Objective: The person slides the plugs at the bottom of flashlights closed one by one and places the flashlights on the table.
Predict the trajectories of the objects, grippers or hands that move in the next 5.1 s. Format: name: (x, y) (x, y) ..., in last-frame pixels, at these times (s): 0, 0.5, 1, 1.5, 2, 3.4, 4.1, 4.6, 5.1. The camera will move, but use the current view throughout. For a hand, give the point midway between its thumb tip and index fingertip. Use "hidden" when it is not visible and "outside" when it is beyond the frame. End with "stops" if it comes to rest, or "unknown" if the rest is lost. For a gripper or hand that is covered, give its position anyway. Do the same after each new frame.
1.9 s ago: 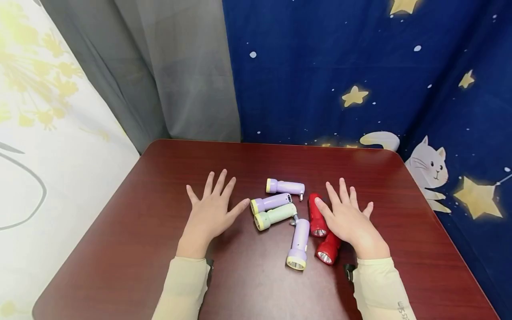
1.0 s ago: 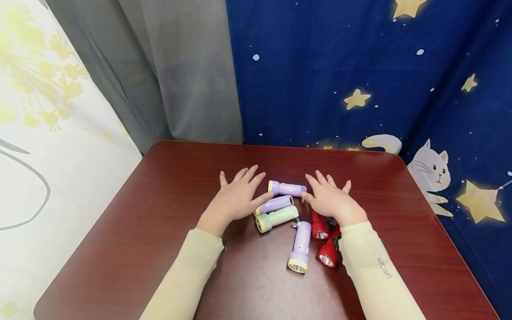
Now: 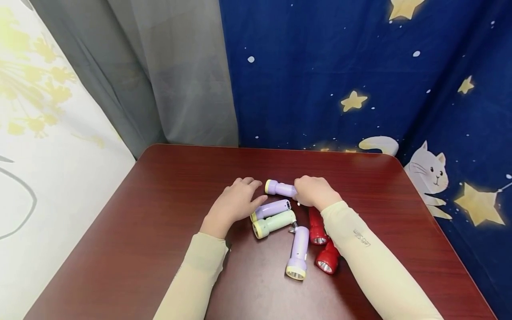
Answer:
purple flashlight with yellow rim: (282, 188) (278, 182) (276, 187) (280, 182) (278, 173) (286, 169) stops
left hand: (259, 191) (263, 184) (273, 188) (276, 182) (276, 172) (279, 170) (282, 170) (287, 170) (287, 169)
right hand: (294, 197) (289, 188) (282, 186) (281, 181) (279, 169) (278, 169) (285, 162) stops

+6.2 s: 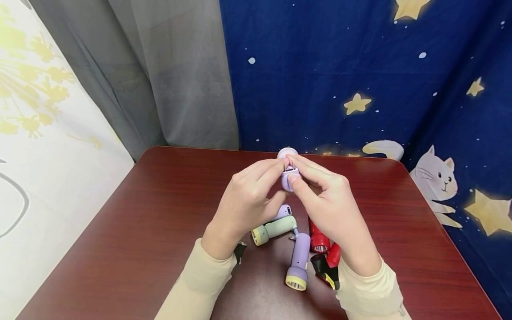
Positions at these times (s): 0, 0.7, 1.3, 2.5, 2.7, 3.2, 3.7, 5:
purple flashlight with yellow rim: (290, 170) (292, 169) (288, 175) (283, 177) (279, 175) (224, 159) (185, 154) (176, 154)
pale green flashlight: (274, 229) (274, 229) (274, 229) (274, 229) (274, 229) (274, 229) (274, 229) (266, 239)
left hand: (282, 173) (280, 172) (281, 174) (281, 174) (278, 171) (219, 147) (181, 147) (183, 128)
right hand: (285, 167) (284, 172) (280, 171) (283, 173) (281, 174) (286, 178) (272, 194) (270, 241)

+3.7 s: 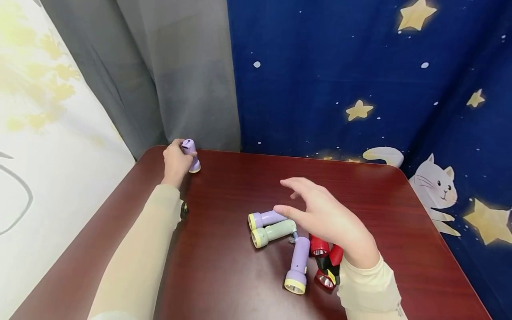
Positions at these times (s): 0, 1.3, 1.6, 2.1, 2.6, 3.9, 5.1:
pale green flashlight: (274, 232) (266, 241) (265, 242) (265, 244) (269, 234) (289, 187) (284, 195)
left hand: (183, 147) (186, 128) (214, 129) (228, 143) (241, 162) (284, 190) (285, 202)
right hand: (274, 198) (270, 244) (269, 241) (268, 238) (273, 232) (291, 191) (288, 196)

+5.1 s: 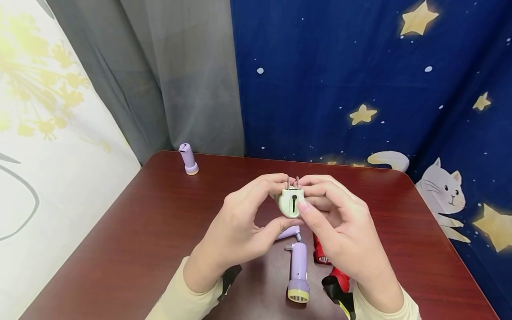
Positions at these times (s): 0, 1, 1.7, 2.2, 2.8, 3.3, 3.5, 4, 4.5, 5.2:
left hand: (291, 208) (292, 210) (294, 211) (294, 210) (293, 210) (294, 210) (292, 208) (292, 205) (294, 200) (289, 196)
right hand: (294, 202) (294, 206) (293, 207) (293, 207) (292, 208) (293, 210) (291, 212) (293, 209) (289, 200) (287, 190)

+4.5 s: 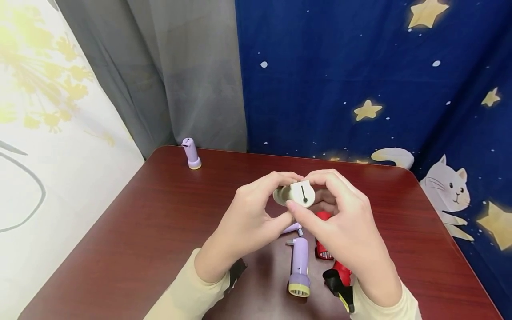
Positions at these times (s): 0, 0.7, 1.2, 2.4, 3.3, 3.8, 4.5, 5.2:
pale green flashlight: (295, 194) (291, 192) (288, 189) (222, 149) (216, 153) stops
purple flashlight with yellow rim: (300, 267) (300, 267) (300, 267) (300, 267) (300, 267) (300, 266) (300, 268) (293, 222)
left hand: (295, 194) (291, 190) (289, 188) (221, 144) (212, 148) (220, 142) (270, 187) (287, 187)
right hand: (290, 194) (289, 184) (290, 182) (272, 198) (286, 235) (289, 247) (290, 244) (290, 198)

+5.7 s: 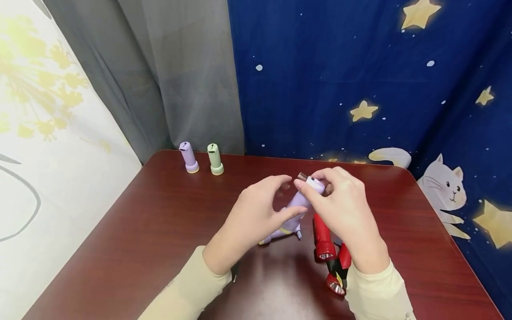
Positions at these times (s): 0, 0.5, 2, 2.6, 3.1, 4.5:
purple flashlight with yellow rim: (302, 204) (298, 191) (288, 197) stops
right hand: (299, 184) (305, 184) (289, 194) (291, 195) stops

